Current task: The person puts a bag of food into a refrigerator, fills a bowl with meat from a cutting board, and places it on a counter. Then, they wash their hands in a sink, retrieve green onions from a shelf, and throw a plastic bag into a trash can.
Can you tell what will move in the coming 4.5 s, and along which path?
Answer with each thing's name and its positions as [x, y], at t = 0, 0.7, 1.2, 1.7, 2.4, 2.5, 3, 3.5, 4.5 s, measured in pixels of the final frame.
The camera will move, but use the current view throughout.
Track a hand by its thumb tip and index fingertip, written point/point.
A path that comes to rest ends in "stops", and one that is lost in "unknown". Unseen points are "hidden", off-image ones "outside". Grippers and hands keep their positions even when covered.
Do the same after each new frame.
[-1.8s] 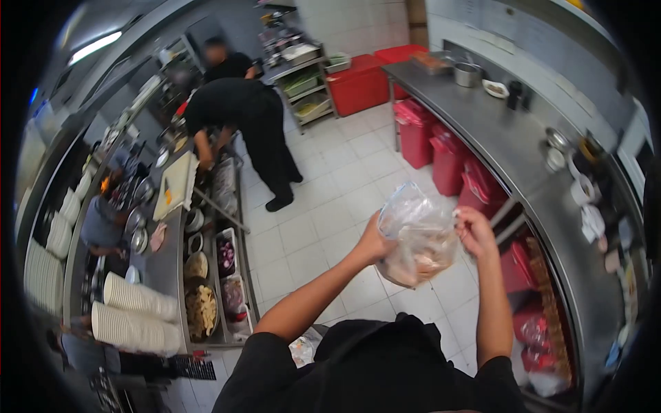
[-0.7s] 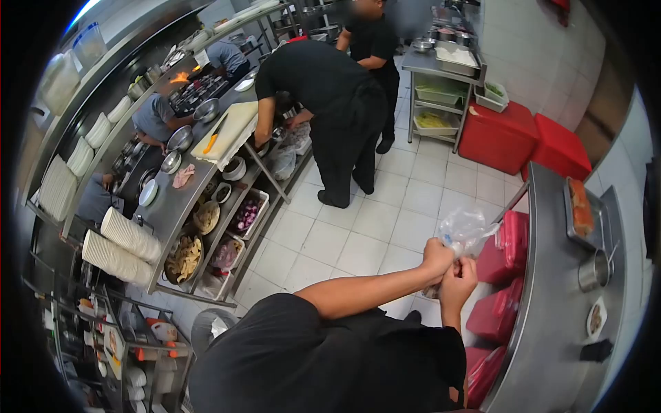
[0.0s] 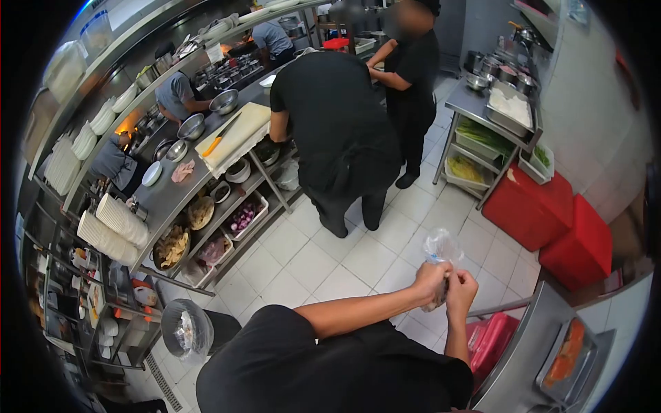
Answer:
clear plastic bag of meat: [441, 271] [483, 177] [483, 119] [496, 92] [497, 63] [501, 63] [512, 62] [496, 49] [468, 38]
left hand: [448, 268]/[448, 273] [487, 164]/[489, 168] [486, 124]/[484, 122] [496, 88]/[495, 87] [432, 42]/[432, 41] [427, 39]/[428, 40] [445, 47]/[448, 48] [441, 42]/[442, 44] [421, 35]/[420, 37]
right hand: [452, 273]/[450, 275] [492, 174]/[491, 168] [497, 109]/[497, 107] [489, 102]/[498, 100] [495, 64]/[498, 66] [497, 62]/[502, 67] [505, 59]/[515, 66] [489, 46]/[500, 55] [467, 37]/[469, 40]

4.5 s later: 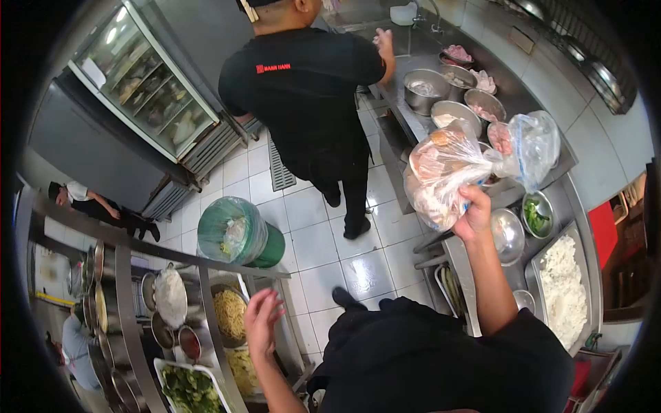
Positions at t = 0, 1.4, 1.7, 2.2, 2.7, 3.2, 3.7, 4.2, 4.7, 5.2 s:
clear plastic bag of meat: [454, 173] [261, 20] [253, 14] outside outside outside outside outside outside outside
gray refrigerator door: [196, 46] [196, 46] [196, 46] [211, 16] [207, 17] [215, 6] outside [160, 17] [149, 42] [154, 36]
left hand: [270, 298]/[270, 291] [188, 44]/[189, 45] [208, 16]/[210, 18] outside outside outside outside [208, 4]/[206, 6] [187, 28]/[189, 28] [198, 15]/[196, 14]
right hand: [464, 189]/[448, 165] [270, 22]/[266, 24] [261, 16]/[261, 17] [269, 1]/[270, 0] outside outside outside outside outside outside

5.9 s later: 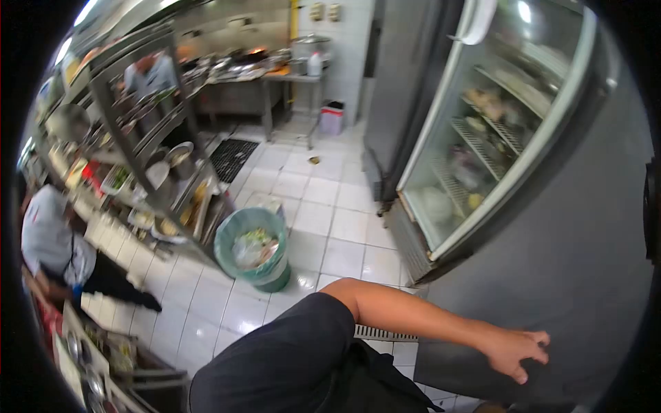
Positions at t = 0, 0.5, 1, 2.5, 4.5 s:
gray refrigerator door: [558, 294] [401, 267] stops

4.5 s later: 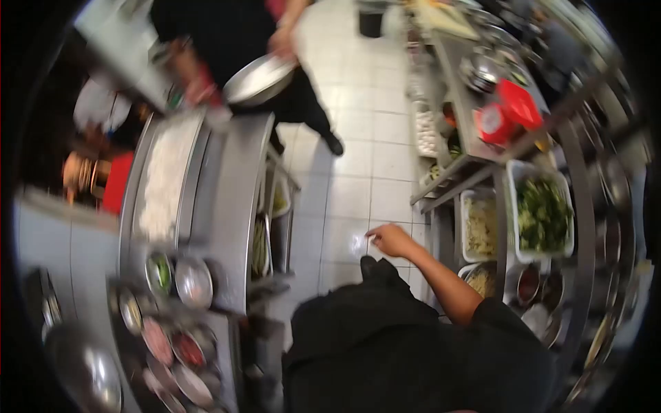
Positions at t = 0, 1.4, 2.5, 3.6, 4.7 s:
stainless steel bowl: [83, 372] [184, 214] [149, 171] [206, 63] outside
right hand: [375, 243]/[367, 237] [181, 182]/[182, 187] [143, 149]/[136, 150] [205, 41]/[201, 42] outside

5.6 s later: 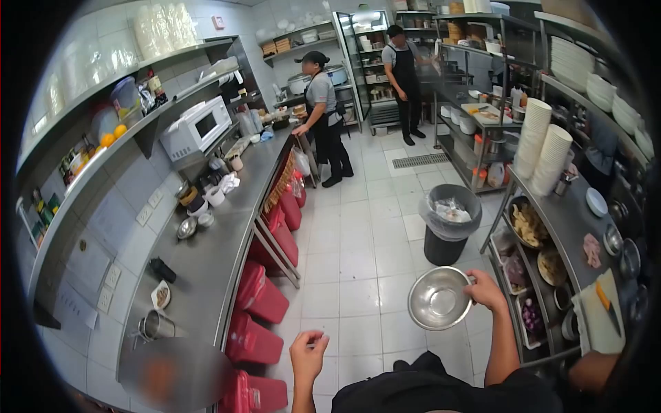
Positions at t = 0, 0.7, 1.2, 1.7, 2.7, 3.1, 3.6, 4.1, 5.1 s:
stainless steel bowl: [440, 298] [386, 194] [408, 157] [393, 129] [444, 99] [458, 96] [471, 95] [478, 99] [450, 100]
sliced meat strips: [477, 109] [477, 109] [477, 109] [477, 109] [477, 109] [488, 112] [489, 117] [490, 112] [449, 104]
left hand: [326, 339]/[320, 335] [330, 203]/[328, 205] [385, 149]/[384, 151] [378, 131]/[376, 133] [434, 97]/[433, 96] [449, 93]/[449, 92] [464, 92]/[464, 92] [472, 96]/[472, 96] [442, 95]/[442, 94]
right hand: [465, 291]/[464, 281] [403, 187]/[404, 183] [423, 153]/[423, 152] [404, 125]/[404, 126] [471, 111]/[476, 115] [485, 109]/[495, 111] [488, 112]/[494, 114] [495, 105]/[500, 105] [491, 116]/[495, 119]

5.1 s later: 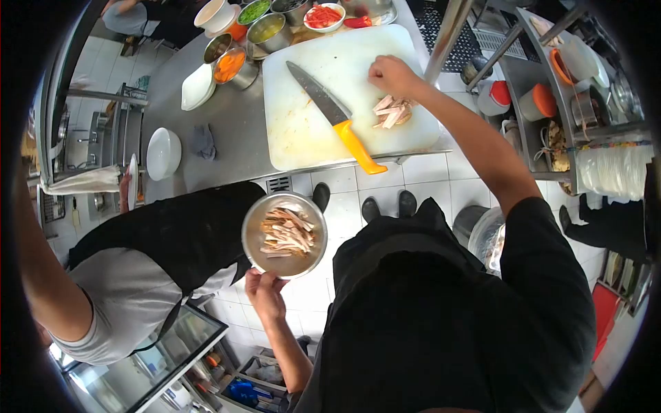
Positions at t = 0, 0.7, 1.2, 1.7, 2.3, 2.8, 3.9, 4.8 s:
stainless steel bowl: [284, 234] [410, 181] [411, 187] [411, 190] [451, 190] [400, 202] [433, 184] [483, 268]
sliced meat strips: [287, 231] [408, 179] [408, 185] [409, 188] [456, 191] [397, 203] [433, 184] [480, 264]
yellow-handled knife: [336, 118] [336, 118] [336, 118] [336, 118] [336, 118] [372, 96] [408, 80] [408, 80]
left hand: [271, 269]/[265, 269] [385, 196]/[380, 195] [388, 203]/[383, 200] [386, 206]/[382, 203] [417, 199]/[417, 194] [374, 226]/[368, 222] [217, 117]/[205, 111] [368, 164]/[367, 155]
right hand: [368, 83]/[370, 74] [394, 122]/[390, 111] [414, 192]/[410, 185] [393, 105]/[387, 101] [416, 176]/[417, 163] [392, 136]/[392, 113] [458, 206]/[448, 201] [487, 294]/[486, 281]

